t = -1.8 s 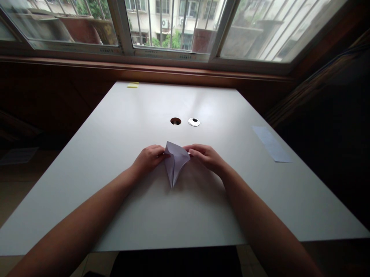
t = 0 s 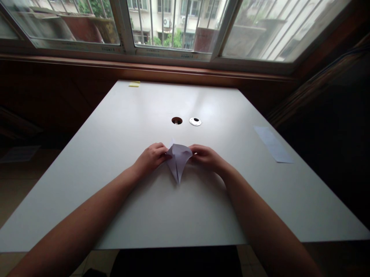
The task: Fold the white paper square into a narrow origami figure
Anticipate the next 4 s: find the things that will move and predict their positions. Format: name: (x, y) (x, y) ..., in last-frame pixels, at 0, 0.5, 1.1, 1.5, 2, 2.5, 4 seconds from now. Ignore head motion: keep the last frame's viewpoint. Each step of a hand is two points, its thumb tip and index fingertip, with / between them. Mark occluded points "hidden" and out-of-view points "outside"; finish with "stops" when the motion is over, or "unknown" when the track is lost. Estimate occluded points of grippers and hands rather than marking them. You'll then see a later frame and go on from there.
folded white origami paper: (179, 159) (174, 158) (174, 155) (176, 155) (179, 150) (181, 148) (177, 151)
left hand: (170, 156)/(170, 157) (171, 155)/(174, 144) (168, 153)/(167, 150) (171, 154)/(173, 152) (175, 161)/(176, 160) (175, 161)/(176, 157) (167, 158)/(175, 151)
right hand: (189, 157)/(185, 155) (184, 160)/(181, 159) (187, 161)/(174, 161) (186, 161)/(183, 163) (187, 157)/(184, 157) (186, 154)/(183, 136) (180, 160)/(181, 153)

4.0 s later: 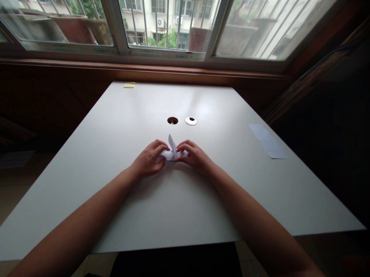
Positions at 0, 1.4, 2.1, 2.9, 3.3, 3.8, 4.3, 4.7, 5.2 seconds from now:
folded white origami paper: (173, 152) (176, 152) (174, 153) (181, 153) (182, 152) (184, 153) (182, 153) (183, 154) (184, 146)
left hand: (164, 159)/(171, 152) (172, 160)/(171, 159) (172, 162)/(172, 160) (170, 155)/(169, 156) (169, 154)/(168, 154) (167, 150)/(167, 152) (165, 153)/(162, 156) (166, 163)/(167, 165) (172, 165)/(181, 155)
right hand: (177, 160)/(177, 153) (184, 151)/(181, 147) (181, 152)/(182, 155) (196, 152)/(194, 153) (202, 154)/(198, 155) (203, 154)/(200, 155) (198, 146)/(198, 150) (192, 144)/(194, 144) (190, 146)/(198, 127)

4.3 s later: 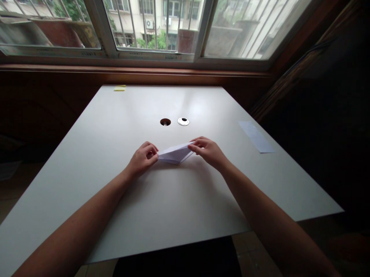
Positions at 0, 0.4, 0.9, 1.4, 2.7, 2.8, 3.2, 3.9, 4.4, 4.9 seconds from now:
folded white origami paper: (175, 154) (176, 155) (176, 147) (173, 146) (170, 148) (169, 148) (165, 148) (163, 149) stops
left hand: (158, 155)/(156, 158) (160, 165)/(161, 167) (166, 166)/(174, 156) (162, 157)/(168, 152) (163, 160)/(175, 156) (163, 160)/(174, 157) (173, 163)/(172, 156) (162, 155)/(163, 156) (160, 149)/(155, 155) (160, 153)/(153, 154)
right hand: (190, 146)/(191, 150) (184, 144)/(187, 145) (183, 147)/(189, 128) (180, 153)/(179, 136) (177, 155)/(174, 151) (177, 156)/(174, 153) (174, 156)/(173, 153) (171, 155)/(169, 147) (169, 159)/(166, 151) (170, 157)/(168, 148)

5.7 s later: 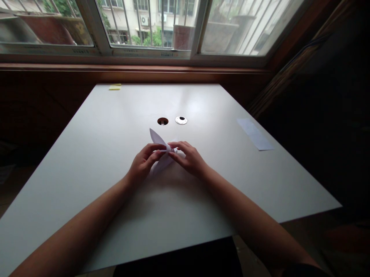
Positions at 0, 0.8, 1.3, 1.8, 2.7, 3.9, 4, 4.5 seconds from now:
folded white origami paper: (162, 152) (169, 159) (173, 159) (176, 165) (171, 166) (163, 150) (163, 150) (164, 155)
left hand: (160, 153)/(163, 148) (160, 155)/(162, 147) (165, 156)/(164, 158) (167, 157)/(165, 162) (161, 150)/(162, 155) (151, 147)/(150, 145) (151, 147)/(150, 133) (154, 146)/(160, 145)
right hand: (171, 155)/(168, 147) (174, 158)/(171, 148) (177, 148)/(177, 154) (176, 151)/(173, 155) (174, 153)/(172, 157) (178, 151)/(171, 148) (178, 150)/(170, 147) (178, 153)/(170, 150)

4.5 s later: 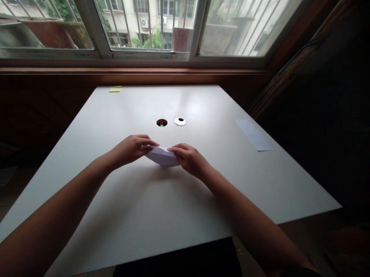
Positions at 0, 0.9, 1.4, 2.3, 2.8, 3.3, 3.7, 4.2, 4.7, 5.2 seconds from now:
folded white origami paper: (162, 156) (165, 159) (164, 159) (168, 160) (168, 154) (168, 152) (168, 151) (170, 153) (171, 156) (170, 161)
left hand: (152, 148)/(159, 146) (157, 150)/(165, 152) (157, 152)/(165, 151) (154, 159)/(162, 154) (154, 161)/(164, 155) (157, 159)/(163, 153) (162, 152)/(163, 148) (166, 156)/(167, 152) (168, 153)/(169, 153) (168, 152)/(168, 154)
right hand: (176, 154)/(168, 152) (178, 154)/(172, 153) (175, 157)/(172, 149) (183, 163)/(175, 156) (178, 160)/(176, 152) (176, 158)/(173, 150) (176, 158)/(174, 150) (178, 154)/(176, 151) (176, 155)/(174, 149) (176, 157)/(171, 152)

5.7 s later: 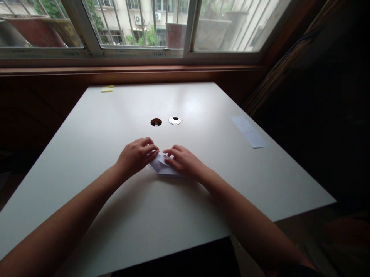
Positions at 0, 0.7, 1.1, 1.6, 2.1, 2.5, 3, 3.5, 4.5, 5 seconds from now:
folded white origami paper: (161, 164) (158, 169) (156, 165) (156, 163) (159, 158) (164, 150) (162, 148) (156, 147) (156, 149) (159, 149)
left hand: (157, 152)/(157, 151) (155, 155)/(146, 138) (150, 161)/(150, 163) (155, 150)/(158, 151) (155, 154)/(156, 145) (154, 153)/(152, 142) (158, 155)/(153, 140) (156, 158)/(152, 139) (157, 163)/(151, 140) (152, 154)/(152, 139)
right hand: (167, 160)/(163, 154) (164, 168)/(159, 155) (163, 166)/(162, 163) (164, 157)/(164, 162) (166, 156)/(166, 157) (171, 148)/(173, 150) (168, 149)/(170, 150) (169, 151)/(168, 143) (166, 158)/(167, 149) (170, 154)/(167, 150)

